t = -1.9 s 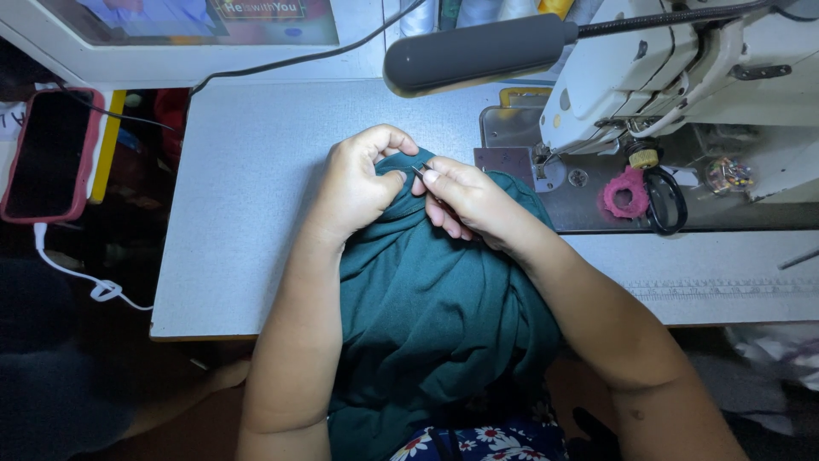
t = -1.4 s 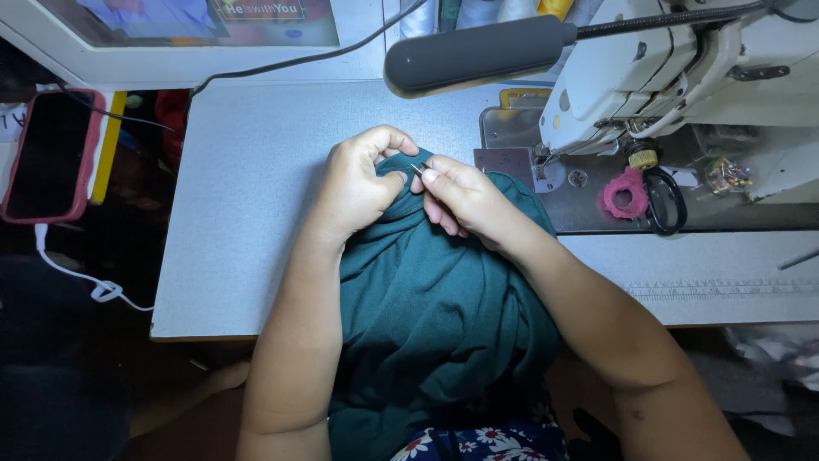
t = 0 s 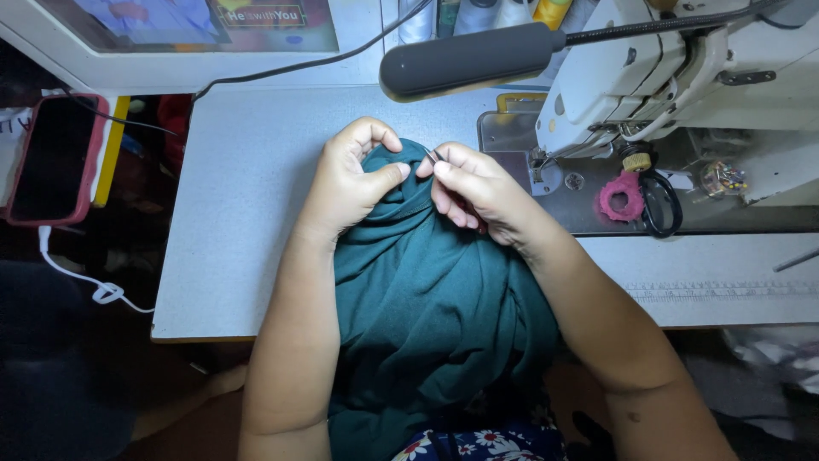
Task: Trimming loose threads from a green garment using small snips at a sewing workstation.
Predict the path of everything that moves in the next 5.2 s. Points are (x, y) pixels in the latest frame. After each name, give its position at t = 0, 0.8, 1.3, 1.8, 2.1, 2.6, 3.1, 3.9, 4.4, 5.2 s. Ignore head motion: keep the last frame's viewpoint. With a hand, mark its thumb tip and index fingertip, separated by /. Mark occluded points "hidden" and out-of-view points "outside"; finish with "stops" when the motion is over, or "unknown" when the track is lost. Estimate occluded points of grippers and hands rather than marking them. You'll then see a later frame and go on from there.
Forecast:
red-handled thread snips: (443, 169) (458, 166) (422, 205) (437, 178) stops
left hand: (401, 167)/(399, 144) (367, 138)/(351, 113) (387, 154)/(390, 130) (390, 178)/(391, 112) (398, 183)/(403, 122) (401, 172)/(402, 130) (403, 180)/(405, 130) (401, 184)/(408, 131) (401, 182)/(408, 132) (397, 187)/(404, 138)
right hand: (438, 164)/(419, 173) (438, 174)/(435, 165) (414, 203)/(405, 193) (419, 189)/(418, 161) (423, 180)/(425, 151) (427, 182)/(425, 156) stops

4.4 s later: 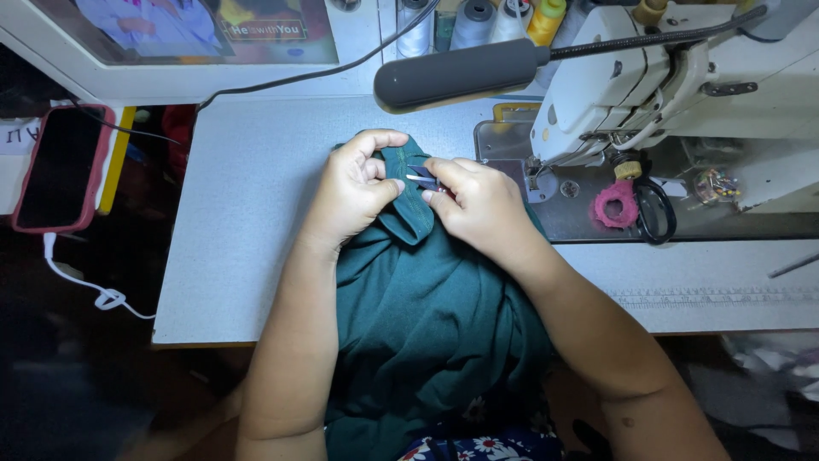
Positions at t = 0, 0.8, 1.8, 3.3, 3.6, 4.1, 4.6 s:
right hand: (428, 195)/(422, 166) (427, 193)/(425, 166) (429, 192)/(422, 177) stops

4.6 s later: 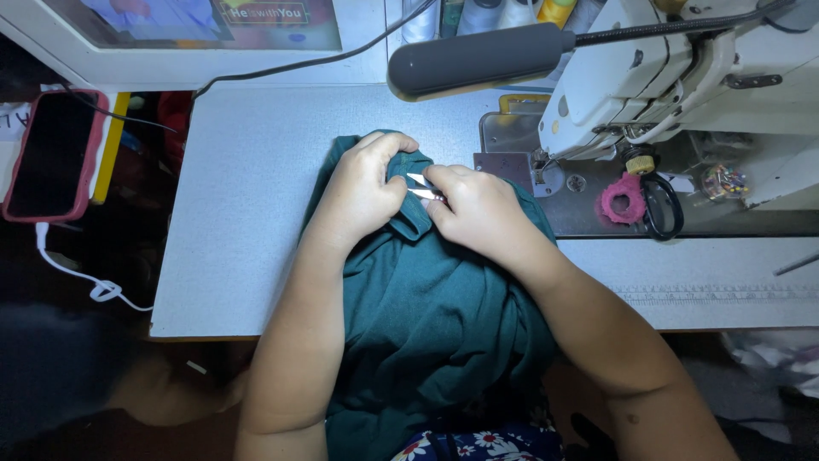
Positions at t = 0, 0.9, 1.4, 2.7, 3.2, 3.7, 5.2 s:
red-handled thread snips: (433, 191) (432, 191) (430, 193) (428, 192) (445, 175) (450, 171) (443, 180)
left hand: (396, 176)/(416, 145) (396, 178)/(415, 149) (391, 180)/(412, 152) (390, 185)/(409, 155) (396, 183)/(412, 136) (410, 192)/(421, 133) (386, 187)/(421, 141)
right hand: (429, 198)/(426, 177) (428, 197)/(424, 179) (429, 201)/(425, 184) (427, 198)/(424, 180) (430, 183)/(434, 155) (434, 183)/(432, 151) (427, 185)/(433, 162)

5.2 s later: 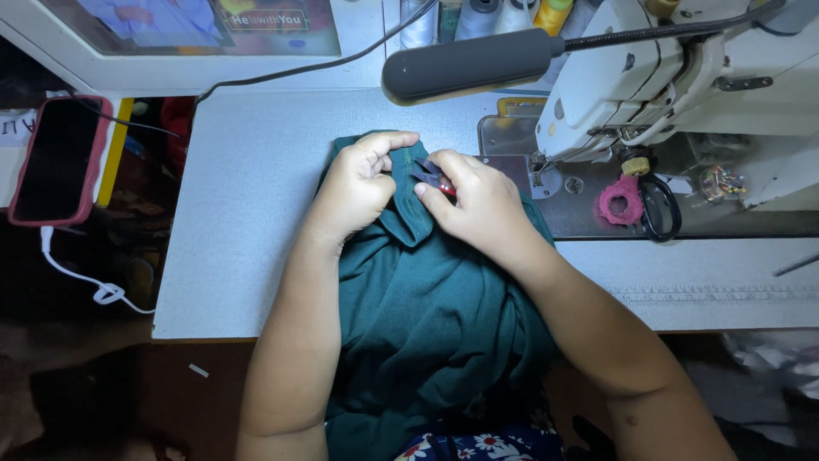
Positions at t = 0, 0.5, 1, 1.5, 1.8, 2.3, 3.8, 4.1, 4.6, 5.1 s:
red-handled thread snips: (439, 181) (448, 171) (441, 176) (440, 180) (435, 183) (429, 186) (420, 192) (420, 191) (420, 189) (435, 184)
left hand: (383, 188)/(417, 142) (395, 182)/(418, 151) (390, 180)/(419, 149) (396, 173)/(420, 148) (394, 177)/(419, 152) (393, 179)/(420, 157) (389, 184)/(417, 165) (390, 184)/(418, 164) (390, 181)/(418, 163) (395, 165)/(421, 145)
right hand: (423, 185)/(429, 163) (439, 179)/(439, 154) (434, 183)/(433, 160) (429, 188)/(428, 166) (427, 192)/(425, 169) (424, 195)/(423, 173) (421, 199)/(425, 191) (422, 198)/(423, 188) (423, 196)/(424, 187) (425, 193)/(427, 163)

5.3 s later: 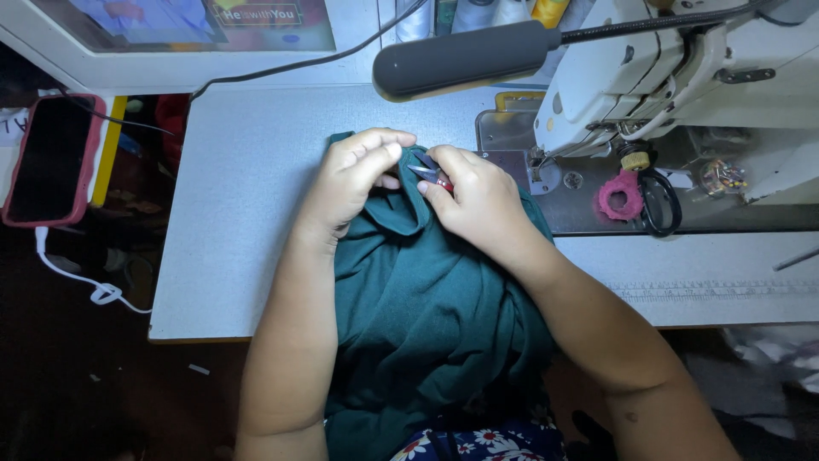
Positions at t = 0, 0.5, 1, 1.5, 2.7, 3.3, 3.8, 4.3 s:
red-handled thread snips: (435, 177) (450, 163) (449, 165) (447, 165) (435, 182) (431, 186) stops
left hand: (396, 148)/(415, 135) (396, 184)/(409, 137) (408, 195)/(417, 131) (407, 193)/(416, 127) (396, 203)/(420, 151) (391, 192)/(420, 151) (389, 194)/(414, 152) (394, 188)/(416, 141)
right hand: (426, 187)/(429, 157) (429, 176)/(433, 149) (431, 179)/(427, 145) (431, 178)/(426, 150) (425, 188)/(422, 173) (420, 188)/(419, 180) stops

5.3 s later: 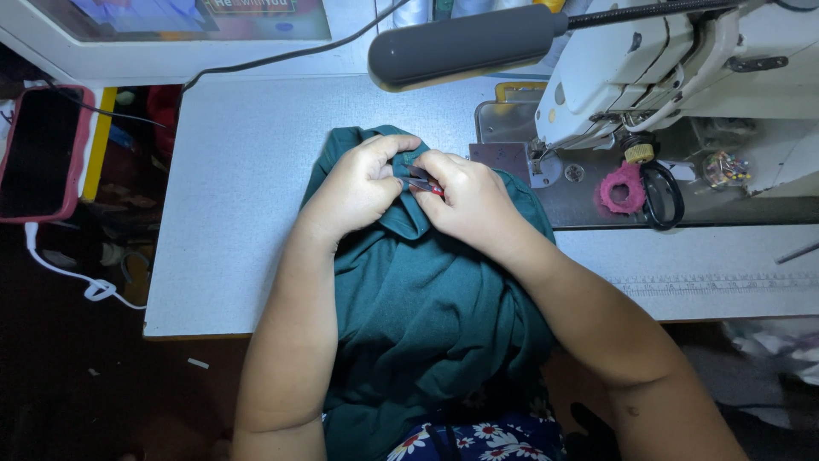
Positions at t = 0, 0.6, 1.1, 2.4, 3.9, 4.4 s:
left hand: (394, 186)/(419, 145) (399, 179)/(422, 144) stops
right hand: (420, 186)/(414, 173) (421, 187)/(413, 175) (419, 189)/(413, 180) (418, 196)/(421, 190) stops

